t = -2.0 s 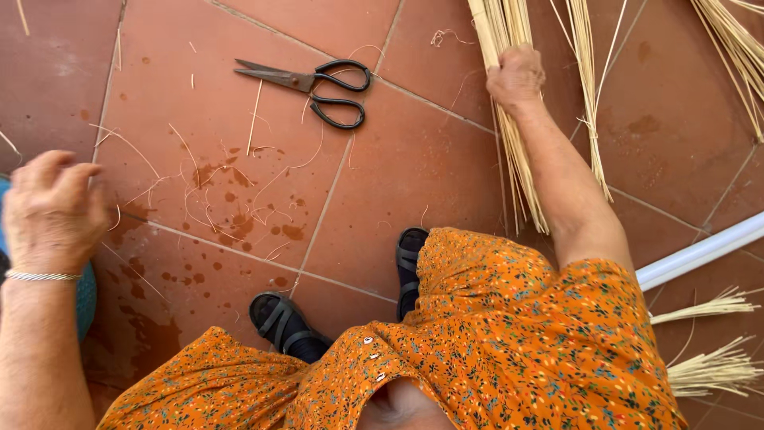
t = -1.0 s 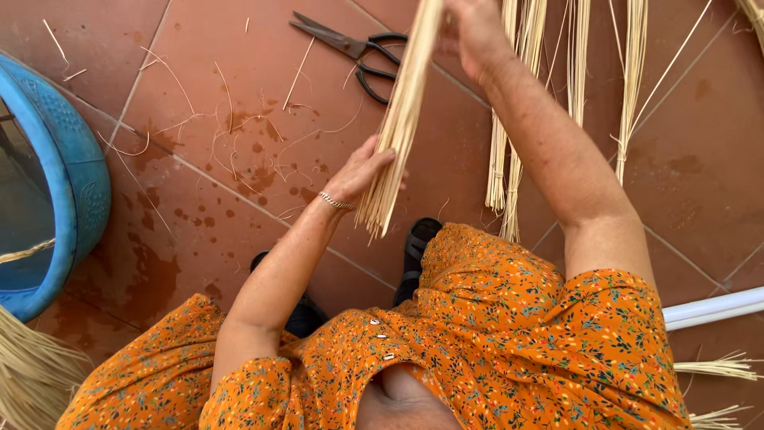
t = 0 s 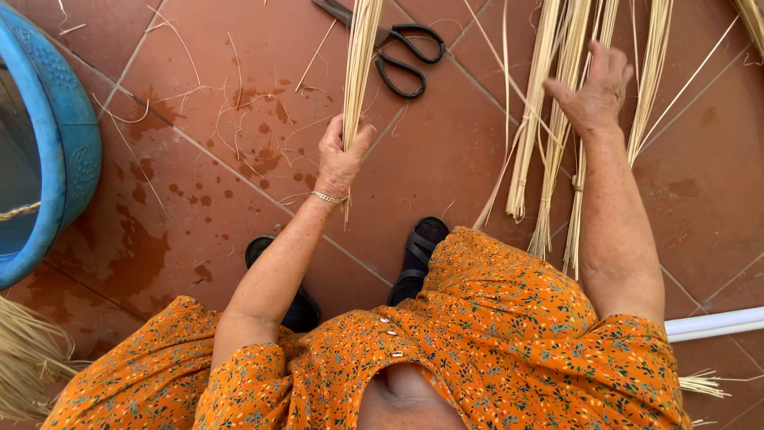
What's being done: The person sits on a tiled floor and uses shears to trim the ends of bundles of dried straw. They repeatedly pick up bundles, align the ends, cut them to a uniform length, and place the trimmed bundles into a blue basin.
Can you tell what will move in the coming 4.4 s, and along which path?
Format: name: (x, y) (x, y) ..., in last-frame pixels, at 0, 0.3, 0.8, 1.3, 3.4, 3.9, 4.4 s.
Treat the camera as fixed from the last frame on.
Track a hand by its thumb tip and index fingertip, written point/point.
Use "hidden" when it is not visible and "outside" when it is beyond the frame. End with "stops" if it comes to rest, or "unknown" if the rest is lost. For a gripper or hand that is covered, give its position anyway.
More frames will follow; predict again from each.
bundle of dried straw: (359, 66) (349, 55) (359, 99) (431, 77) hidden (372, 5) (364, 54)
left hand: (370, 124)/(365, 116) (366, 110)/(360, 100) (385, 90)/(378, 83) (416, 159)/(402, 119) unknown
right hand: (536, 71)/(583, 11) (468, 46)/(473, 11) (439, 27)/(434, 55) (427, 33)/(435, 31) unknown

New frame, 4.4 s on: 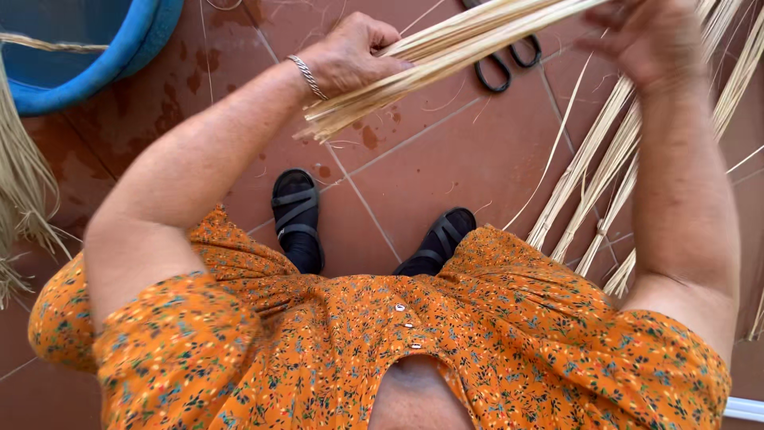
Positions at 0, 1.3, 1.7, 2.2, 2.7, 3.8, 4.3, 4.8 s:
bundle of dried straw: (472, 41) (446, 102) (458, 108) (462, 107) (449, 109) (459, 95) (471, 92) (487, 89)
left hand: (406, 72)/(403, 71) (405, 113)/(406, 94) (406, 114)/(423, 85) (410, 129)/(402, 129) (428, 120)/(417, 120) (350, 86)/(350, 99) (297, 53)/(290, 65) (448, 114)/(452, 104)
right hand: outside (482, 78)/(474, 70) (492, 96)/(485, 78) (495, 91)/(486, 71) (486, 75)/(473, 63) (533, 30)/(517, 37) unknown

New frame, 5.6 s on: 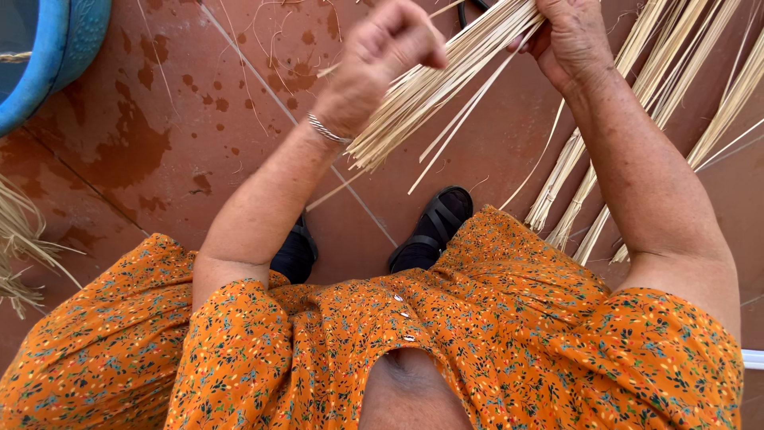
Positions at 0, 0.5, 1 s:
bundle of dried straw: (460, 66) (480, 67) (491, 86)
left hand: (417, 33)/(424, 48) (427, 21)/(418, 13) outside/(451, 4)

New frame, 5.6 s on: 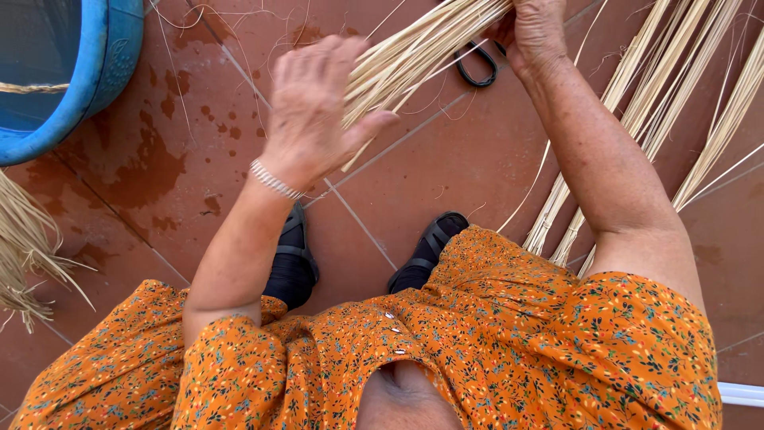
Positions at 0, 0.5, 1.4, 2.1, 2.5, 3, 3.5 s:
bundle of dried straw: hidden (421, 46) (431, 40) (413, 36) outside outside outside
left hand: (386, 115)/(355, 48) (373, 57)/(373, 65) (395, 107)/(374, 11) (397, 70)/(403, 57) (381, 40)/(373, 42) (349, 28)/(347, 14) outside

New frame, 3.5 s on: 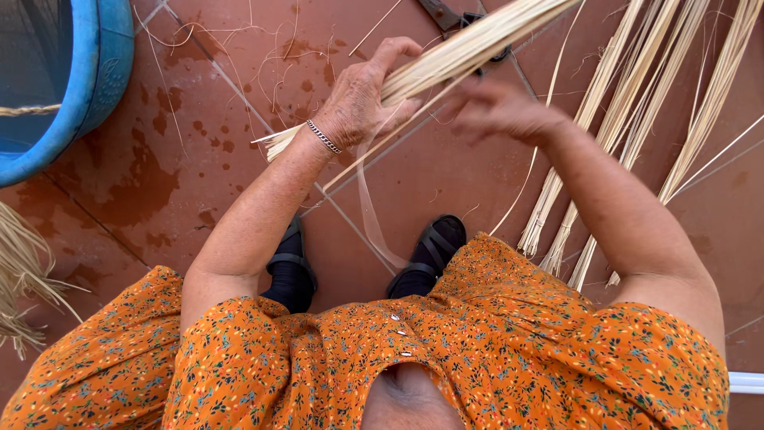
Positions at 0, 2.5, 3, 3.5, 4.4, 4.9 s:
bundle of dried straw: (442, 62) hidden hidden (480, 107) (479, 135) (470, 121)
left hand: (414, 98)/(411, 44) (387, 171)/(383, 172) (363, 193)/(353, 184) (448, 106)/(447, 106) (491, 76)/(478, 78) (439, 13)/(450, 32)

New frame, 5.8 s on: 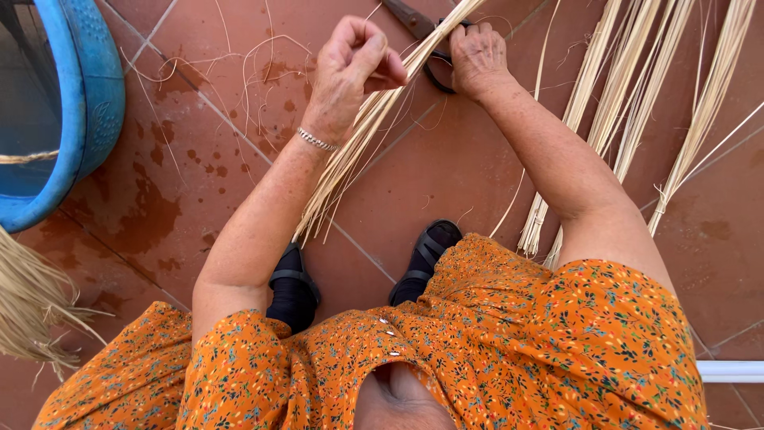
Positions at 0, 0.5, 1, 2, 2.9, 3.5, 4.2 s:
bundle of dried straw: (376, 110) (376, 110) (376, 110) (376, 110) (376, 110) (325, 151) (377, 165)
black-handled metal shears: (430, 36) (508, 133) (444, 166) (398, 166) (489, 148) (476, 128) (482, 134)
left hand: (377, 36)/(379, 46) (349, 74)/(351, 80) (341, 97)/(342, 99) (334, 117)/(334, 115) unknown
right hand: (455, 66)/(453, 25) (523, 160)/(535, 126) (435, 195)/(433, 173) (418, 153)/(386, 179) (465, 147)/(477, 140) (470, 158)/(486, 135) (410, 141)/(416, 117)

